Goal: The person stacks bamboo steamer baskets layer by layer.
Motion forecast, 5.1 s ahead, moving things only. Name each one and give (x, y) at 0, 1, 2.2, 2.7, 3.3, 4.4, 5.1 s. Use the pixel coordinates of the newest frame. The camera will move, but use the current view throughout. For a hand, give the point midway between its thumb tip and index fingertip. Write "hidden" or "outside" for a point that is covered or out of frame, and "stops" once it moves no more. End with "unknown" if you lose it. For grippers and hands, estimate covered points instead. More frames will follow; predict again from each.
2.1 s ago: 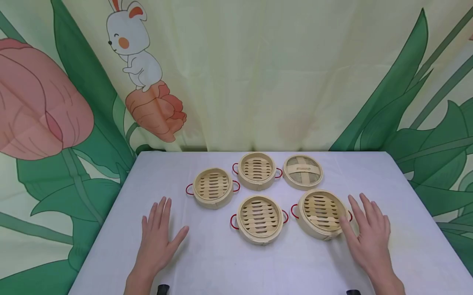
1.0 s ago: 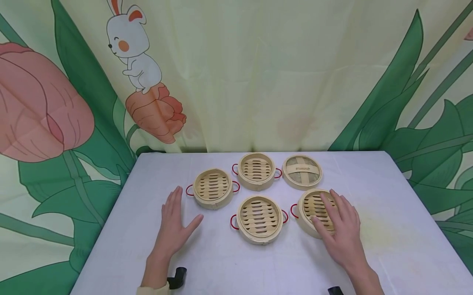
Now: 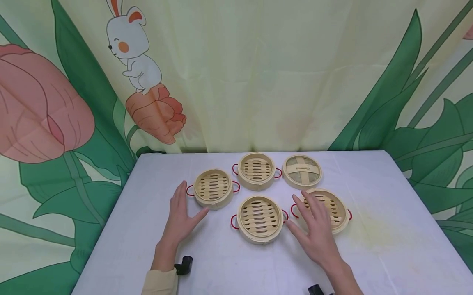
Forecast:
bamboo steamer basket with red handles: (259, 220) (259, 220) (259, 219) (259, 219) (258, 219) (245, 190) (230, 178)
right hand: (293, 210) (276, 218) (268, 231) (268, 234) (270, 241) (255, 213) (238, 198)

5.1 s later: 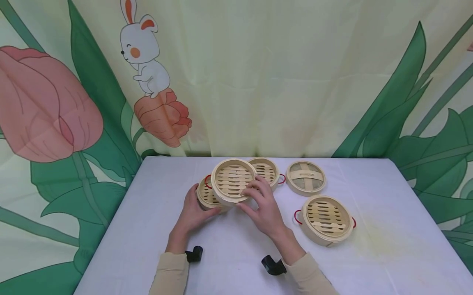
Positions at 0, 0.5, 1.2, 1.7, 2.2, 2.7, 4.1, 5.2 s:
bamboo steamer basket with red handles: (234, 181) (226, 180) (217, 180) (214, 183) stops
left hand: (210, 196) (210, 197) (210, 198) (210, 197) (211, 197) (211, 196) (207, 185) (208, 188)
right hand: (242, 202) (232, 198) (222, 197) (220, 199) (220, 199) (224, 192) (264, 177) (265, 187)

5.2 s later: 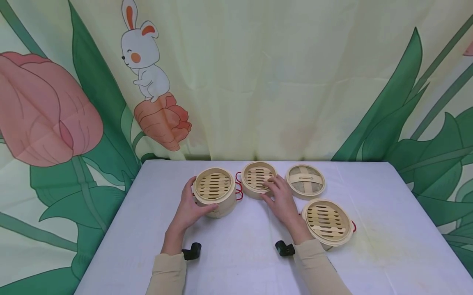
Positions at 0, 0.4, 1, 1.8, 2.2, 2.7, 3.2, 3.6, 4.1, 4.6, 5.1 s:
bamboo steamer basket with red handles: (259, 179) (259, 179) (259, 179) (259, 166) (257, 161) (250, 158) (238, 162) (228, 165) (218, 171) (213, 176) (211, 178)
right hand: (265, 191) (266, 192) (265, 193) (265, 182) (263, 178) (256, 175) (244, 178) (234, 181) (223, 186) (218, 190) (215, 193)

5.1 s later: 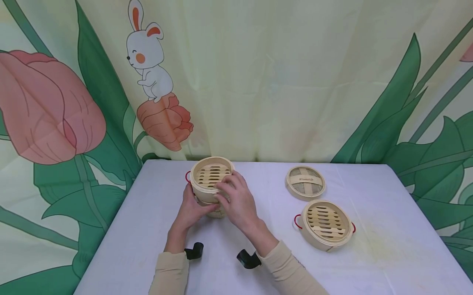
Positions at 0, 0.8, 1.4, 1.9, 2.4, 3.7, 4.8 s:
left hand: (209, 191) (209, 191) (203, 188) (198, 182) (204, 179) stops
right hand: (217, 192) (215, 193) (224, 184) (240, 182) (265, 183) (316, 204) (333, 231)

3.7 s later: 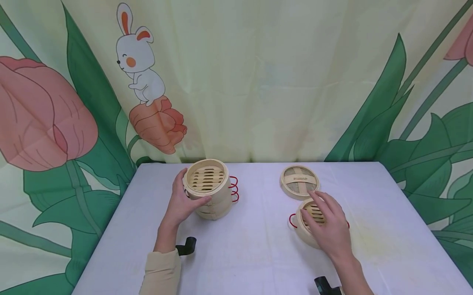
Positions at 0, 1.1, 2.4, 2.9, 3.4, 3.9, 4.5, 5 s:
bamboo steamer basket with red handles: (319, 222) (319, 222) (319, 223) (320, 222) (320, 221) (320, 222) (318, 220) (315, 212)
right hand: (309, 203) (327, 229) (331, 240) (332, 240) (333, 241) (334, 241) (332, 239) (329, 233)

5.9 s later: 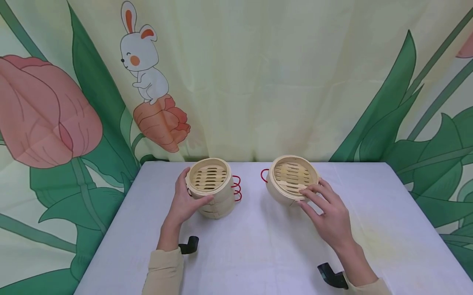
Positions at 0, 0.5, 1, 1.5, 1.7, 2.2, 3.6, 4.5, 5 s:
bamboo steamer basket with red handles: (293, 179) (277, 167) (265, 157) (251, 154) (243, 153) (228, 156) (206, 168) stops
right hand: (303, 199) (286, 185) (272, 173) (256, 169) (248, 167) (231, 169) (208, 181) (209, 179) (224, 171)

